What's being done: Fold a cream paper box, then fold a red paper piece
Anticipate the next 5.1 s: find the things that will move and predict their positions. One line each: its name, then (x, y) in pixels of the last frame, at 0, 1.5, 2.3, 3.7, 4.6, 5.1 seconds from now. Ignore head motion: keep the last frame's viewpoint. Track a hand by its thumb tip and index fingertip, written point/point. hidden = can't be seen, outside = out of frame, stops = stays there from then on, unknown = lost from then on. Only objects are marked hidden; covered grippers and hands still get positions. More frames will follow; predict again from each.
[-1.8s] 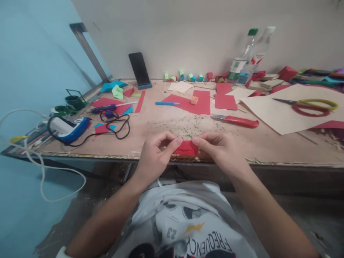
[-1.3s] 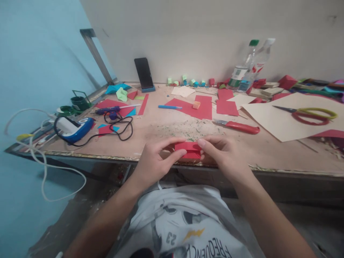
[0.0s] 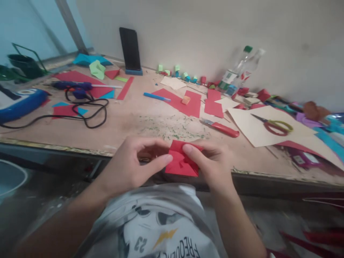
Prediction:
red folded origami paper: (181, 159) (178, 154) (177, 153) (183, 147) (180, 145) (179, 148)
left hand: (175, 156)/(177, 154) (173, 146)/(173, 145) (176, 146)/(175, 147) (176, 151)/(182, 143) (179, 146)/(178, 126) (174, 147)/(175, 125)
right hand: (185, 145)/(184, 153) (184, 146)/(179, 144) (182, 147)/(179, 156) (183, 145)/(184, 151) (185, 142)/(188, 147) (187, 143)/(187, 146)

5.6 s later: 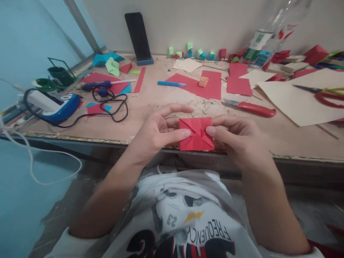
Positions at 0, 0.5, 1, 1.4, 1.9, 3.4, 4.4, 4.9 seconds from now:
red folded origami paper: (196, 135) (197, 135) (198, 139) (197, 138) (196, 135) (203, 134) (198, 120) (201, 121)
left hand: (193, 133)/(193, 112) (194, 132)/(193, 125) (194, 133)/(191, 132) (194, 133)/(191, 127) (194, 135)/(191, 120) (185, 143)/(200, 135) (189, 129)/(186, 132) (195, 128)/(187, 127)
right hand: (206, 127)/(206, 129) (203, 126)/(199, 126) (202, 127)/(195, 117) (202, 128)/(196, 118) (198, 130)/(199, 134) (204, 127)/(203, 136) (209, 138)/(214, 126) (206, 130)/(211, 132)

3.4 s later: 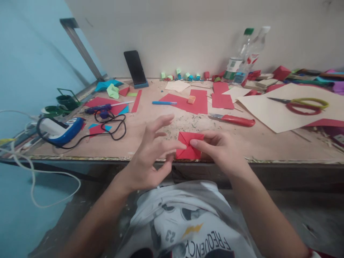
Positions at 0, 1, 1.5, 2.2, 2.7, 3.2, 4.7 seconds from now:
red folded origami paper: (189, 146) (183, 135) (186, 135) (195, 145) (194, 147) (193, 147) (194, 153)
left hand: (174, 154)/(185, 147) (178, 142)/(175, 145) (181, 141)/(175, 141) (191, 151)/(188, 145) (188, 149)/(190, 144) (188, 148)/(191, 144) (186, 146)/(191, 150)
right hand: (189, 140)/(190, 148) (192, 149)/(196, 139) (191, 143)/(195, 144) (190, 150)/(189, 148) (188, 157)/(187, 151) (189, 147)/(188, 154) (191, 152)/(189, 160)

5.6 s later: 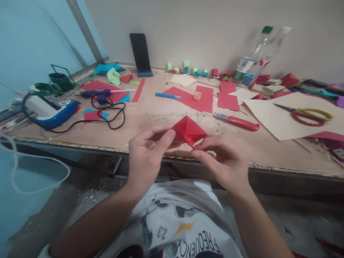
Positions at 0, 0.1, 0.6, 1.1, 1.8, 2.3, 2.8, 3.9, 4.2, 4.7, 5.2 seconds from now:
red folded origami paper: (187, 131) (187, 131) (181, 136) (182, 134) (185, 132) (189, 131) (206, 143) (201, 148) (201, 149) (201, 151) (198, 152)
left hand: (174, 131)/(174, 129) (174, 134)/(171, 124) (170, 142)/(172, 144) (179, 148)/(178, 144) (177, 142)/(178, 142) (178, 139)/(177, 136) (196, 150)/(193, 130) (193, 149)/(197, 148) (193, 150)/(196, 149) (195, 151)/(198, 150) (192, 147)/(194, 152)
right hand: (192, 154)/(199, 152) (194, 149)/(199, 152) (187, 154)/(192, 149) (192, 149)/(192, 145) (193, 144)/(195, 144) (194, 143)/(203, 136) (191, 151)/(191, 151) (194, 153)/(191, 154) (195, 152)/(189, 155) (195, 154)/(189, 161) (193, 155)/(188, 161)

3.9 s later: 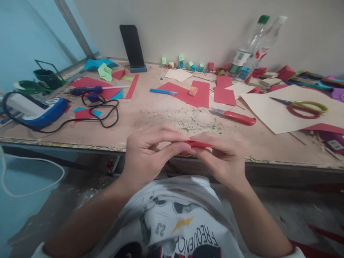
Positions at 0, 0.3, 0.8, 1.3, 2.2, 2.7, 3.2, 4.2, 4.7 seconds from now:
red folded origami paper: (197, 145) (197, 145) (197, 147) (194, 149) (195, 149) (197, 146) (200, 142) (189, 142) (183, 152)
left hand: (189, 146)/(192, 144) (189, 147)/(191, 145) (190, 148)/(193, 147) (187, 144)/(189, 148) (190, 148)/(190, 153) (191, 150)/(188, 160) (193, 157)/(188, 163) (181, 139)/(178, 115) (175, 135)/(178, 132)
right hand: (190, 150)/(186, 151) (192, 149)/(184, 152) (191, 151)/(184, 158) (189, 152)/(184, 158) (196, 138)/(196, 144) (197, 133)/(199, 140) (200, 128)/(202, 133) (197, 137)/(199, 148) (191, 144)/(194, 156)

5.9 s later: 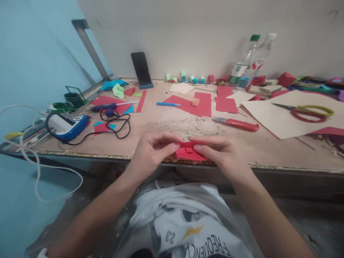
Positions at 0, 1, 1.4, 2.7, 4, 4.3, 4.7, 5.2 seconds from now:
red folded origami paper: (189, 151) (192, 149) (192, 152) (197, 158) (196, 153) (195, 157) (199, 158) (197, 155)
left hand: (181, 145)/(182, 144) (190, 153)/(190, 148) (189, 147)/(194, 148) (191, 146)/(196, 143) (196, 152)/(197, 152) (192, 147)/(195, 150) (193, 143)/(195, 146) (191, 140)/(193, 145)
right hand: (193, 147)/(188, 143) (195, 149)/(194, 146) (192, 154)/(192, 147) (203, 152)/(200, 149) (197, 152)/(198, 151) (200, 152)/(200, 148) (204, 148)/(201, 154) (209, 139)/(198, 141)

